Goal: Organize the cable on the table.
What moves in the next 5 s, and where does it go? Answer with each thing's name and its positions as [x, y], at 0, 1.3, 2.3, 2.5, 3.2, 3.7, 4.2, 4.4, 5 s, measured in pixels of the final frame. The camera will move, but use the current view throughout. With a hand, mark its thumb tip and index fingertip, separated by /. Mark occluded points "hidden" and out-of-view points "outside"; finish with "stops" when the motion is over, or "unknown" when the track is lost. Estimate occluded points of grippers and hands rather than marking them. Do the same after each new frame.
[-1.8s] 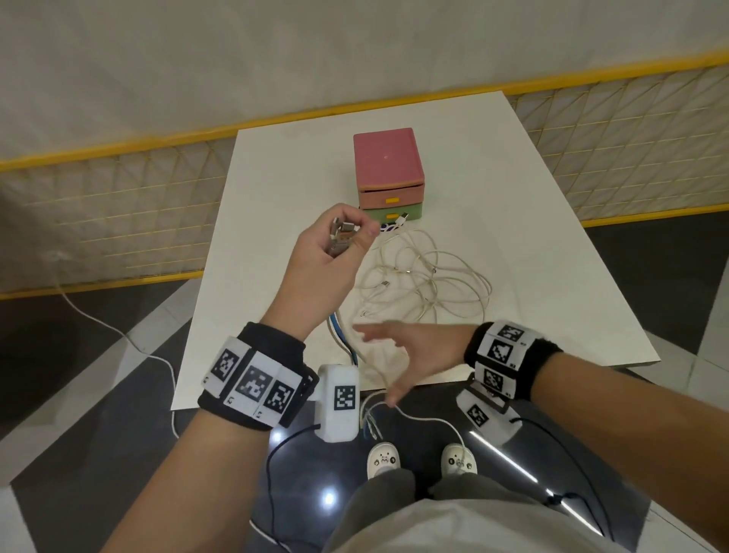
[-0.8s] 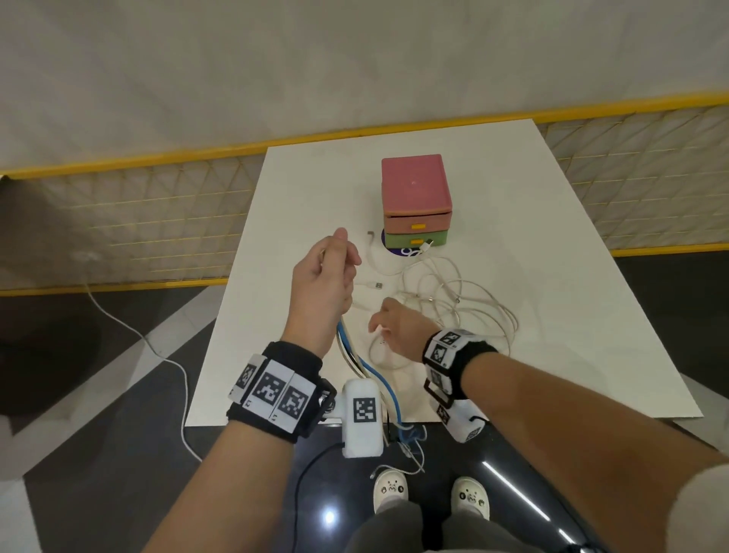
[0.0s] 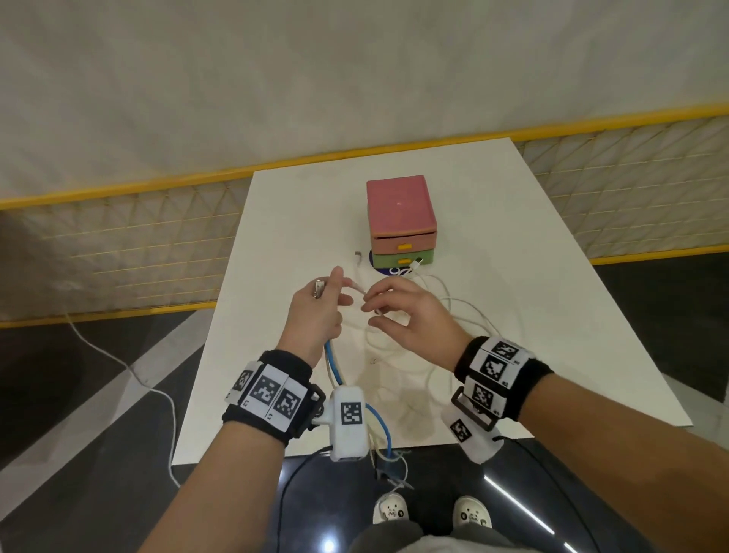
bundle of blue, black and white cables: [336, 374] [367, 419] [373, 409] [367, 408] [366, 410] [399, 482] [375, 384] [384, 408] [337, 413]
white cable: [370, 299] [427, 237] [418, 212] [404, 230] [409, 211] [454, 492] hidden hidden hidden
left hand: [336, 267]/[351, 284] [337, 209]/[338, 220] [368, 188]/[360, 202] [361, 192]/[349, 166] [346, 189]/[339, 206] [469, 405]/[496, 357] [387, 253]/[394, 249] [382, 258]/[398, 261] [313, 271]/[299, 315]
right hand: [371, 320]/[364, 311] [468, 246]/[461, 267] [441, 228]/[433, 243] [449, 226]/[442, 238] [459, 261]/[453, 272] [468, 292]/[441, 287] [433, 441]/[396, 437] [447, 370]/[421, 364] [365, 387]/[358, 381]

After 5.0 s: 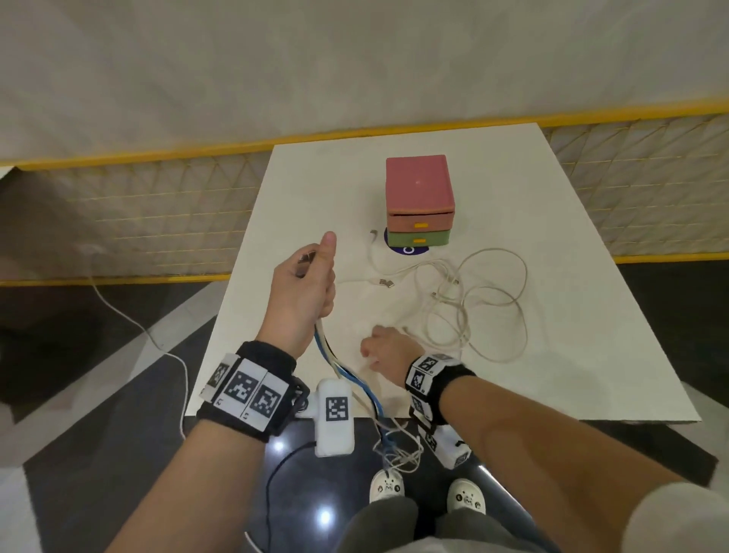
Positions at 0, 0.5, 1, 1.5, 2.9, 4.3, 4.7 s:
bundle of blue, black and white cables: [345, 372] [300, 368] [347, 383] [339, 302] [368, 415] [373, 439] [364, 432]
white cable: hidden [369, 280] [401, 295] [377, 251] [432, 257] [426, 237] [422, 213]
left hand: [331, 234]/[315, 275] [316, 263]/[311, 294] [314, 212]/[321, 215] [342, 203]/[348, 199] [433, 241]/[424, 260] [387, 214]/[379, 186] [373, 194]/[365, 200]
right hand: [372, 358]/[366, 352] [393, 289]/[381, 291] [435, 311]/[424, 318] [438, 276]/[429, 260] [435, 259]/[436, 283] [466, 254]/[457, 271] [469, 238]/[457, 253]

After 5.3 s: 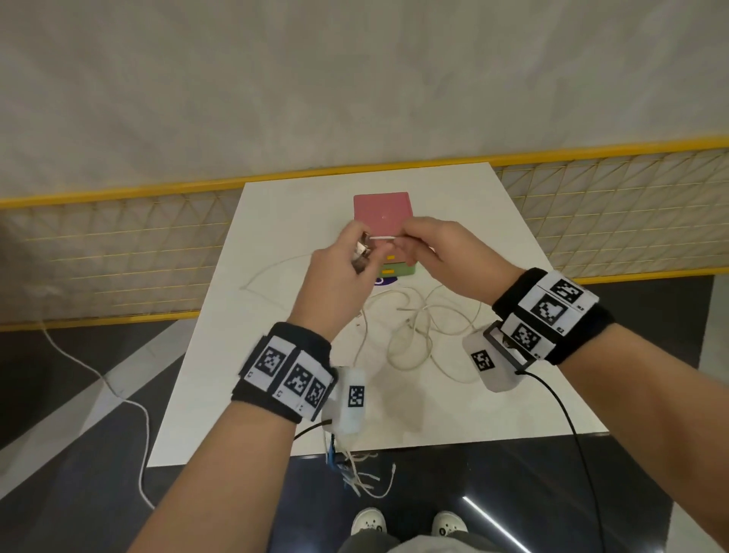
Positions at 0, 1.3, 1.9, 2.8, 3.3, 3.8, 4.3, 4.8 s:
bundle of blue, black and white cables: [336, 456] [369, 363] [397, 413] [331, 360] [326, 362] [334, 361] [341, 357] [328, 374]
left hand: [390, 244]/[380, 241] [380, 257]/[380, 274] [363, 257]/[380, 283] [315, 236]/[317, 223] [336, 248]/[341, 231] [350, 246]/[355, 232] [362, 252]/[365, 241] [334, 265]/[328, 268]
right hand: [400, 240]/[403, 256] [355, 370]/[374, 406] [358, 329]/[365, 353] [375, 450]/[347, 400] [403, 352]/[390, 333] [399, 327]/[397, 325] [412, 388]/[426, 392] [379, 354]/[376, 350]

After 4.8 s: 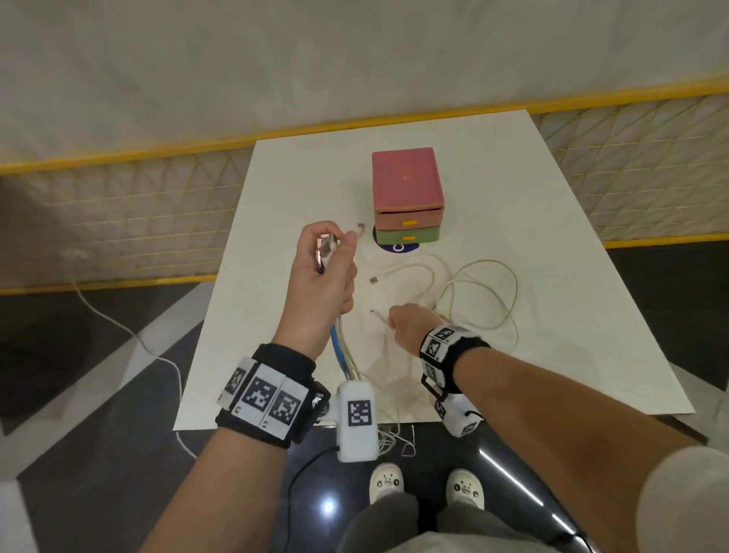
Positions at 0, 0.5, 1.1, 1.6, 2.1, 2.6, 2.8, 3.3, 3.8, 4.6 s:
bundle of blue, black and white cables: [344, 357] [375, 339] [359, 311] [347, 309] [366, 392] [364, 393] [372, 397] [362, 402] [368, 429] [359, 381]
white cable: [385, 319] [401, 265] [433, 227] [420, 204] [427, 204] [421, 193] [427, 206] [412, 190] [496, 332] hidden
left hand: [350, 238]/[343, 241] [388, 216]/[392, 227] [400, 188]/[399, 199] [384, 180]/[376, 157] [350, 162]/[347, 157] [354, 168]/[353, 168] [425, 197]/[424, 198] [365, 161]/[352, 128] [406, 212]/[395, 224] [417, 255]/[413, 255]
right hand: [399, 327]/[396, 323] [398, 262]/[396, 272] [447, 229]/[437, 247] [445, 214]/[445, 233] [465, 220]/[463, 239] [462, 203]/[456, 222] [430, 198]/[429, 216] [457, 197]/[455, 219] [455, 280]/[456, 285] [369, 416]/[358, 405]

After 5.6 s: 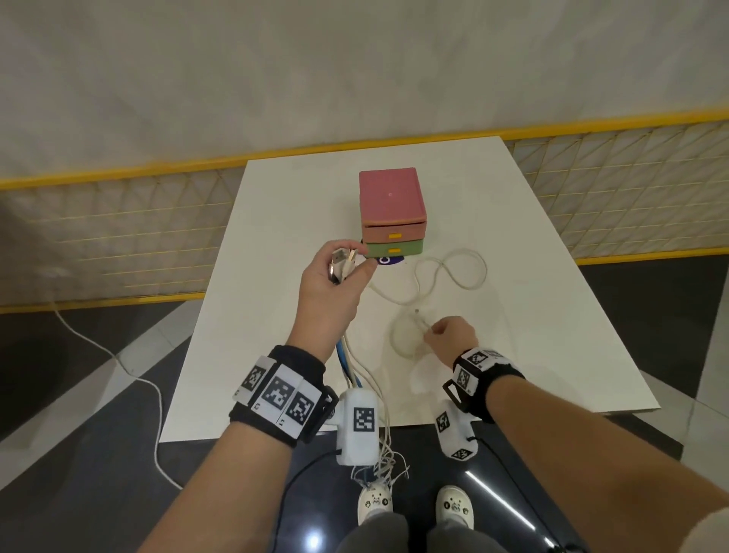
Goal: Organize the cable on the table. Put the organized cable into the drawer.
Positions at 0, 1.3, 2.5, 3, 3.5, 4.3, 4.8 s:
bundle of blue, black and white cables: [347, 365] [348, 370] [348, 391] [376, 460] [352, 398] [453, 383] [467, 355]
white cable: [433, 279] [462, 323] [473, 348] [469, 373] [450, 463] hidden hidden
left hand: [369, 261]/[365, 253] [379, 245]/[372, 235] [419, 298]/[400, 310] [428, 369]/[407, 369] [433, 328]/[423, 322] [428, 229]/[445, 264] [447, 252]/[454, 241]
right hand: [430, 335]/[434, 334] [472, 331]/[472, 355] [466, 388]/[457, 338] [482, 348]/[437, 308] [485, 418]/[448, 406] [401, 304]/[433, 335] [428, 273]/[465, 304]

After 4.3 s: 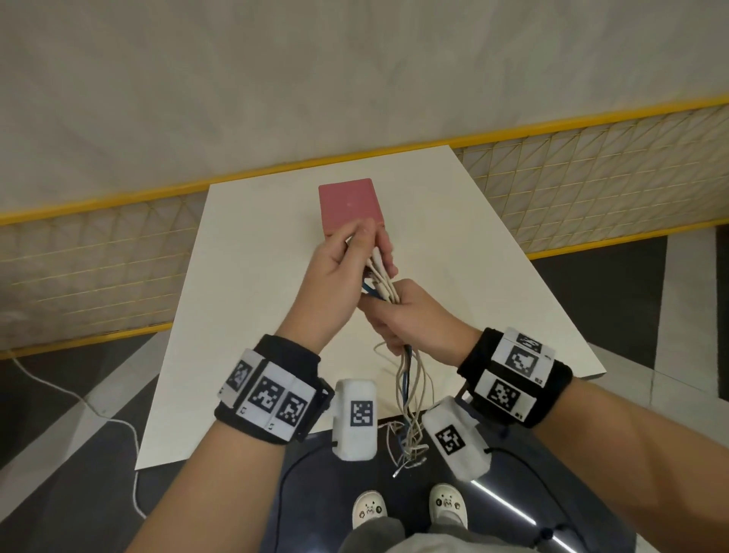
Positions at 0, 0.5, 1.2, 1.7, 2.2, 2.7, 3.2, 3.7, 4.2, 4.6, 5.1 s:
bundle of blue, black and white cables: [406, 359] [416, 333] [423, 335] [425, 329] [419, 332] [432, 339] [441, 317] [459, 295] [442, 310] [408, 303] [368, 267]
left hand: [368, 223]/[387, 253] [390, 243]/[393, 233] [424, 216]/[428, 215] [412, 211]/[431, 226] [427, 221]/[407, 246] [425, 261]/[417, 263] [382, 237]/[365, 261] [389, 248]/[396, 252] [368, 196]/[373, 216] [362, 201]/[352, 228] [294, 160]/[313, 200]
right hand: [355, 295]/[385, 319] [378, 266]/[412, 289] [373, 276]/[413, 296] [381, 273]/[399, 292] [381, 280]/[386, 292] [393, 276]/[410, 284] [405, 254]/[415, 280] [399, 232]/[406, 255] [395, 237]/[400, 264] [363, 248]/[372, 272] [376, 281]/[393, 297]

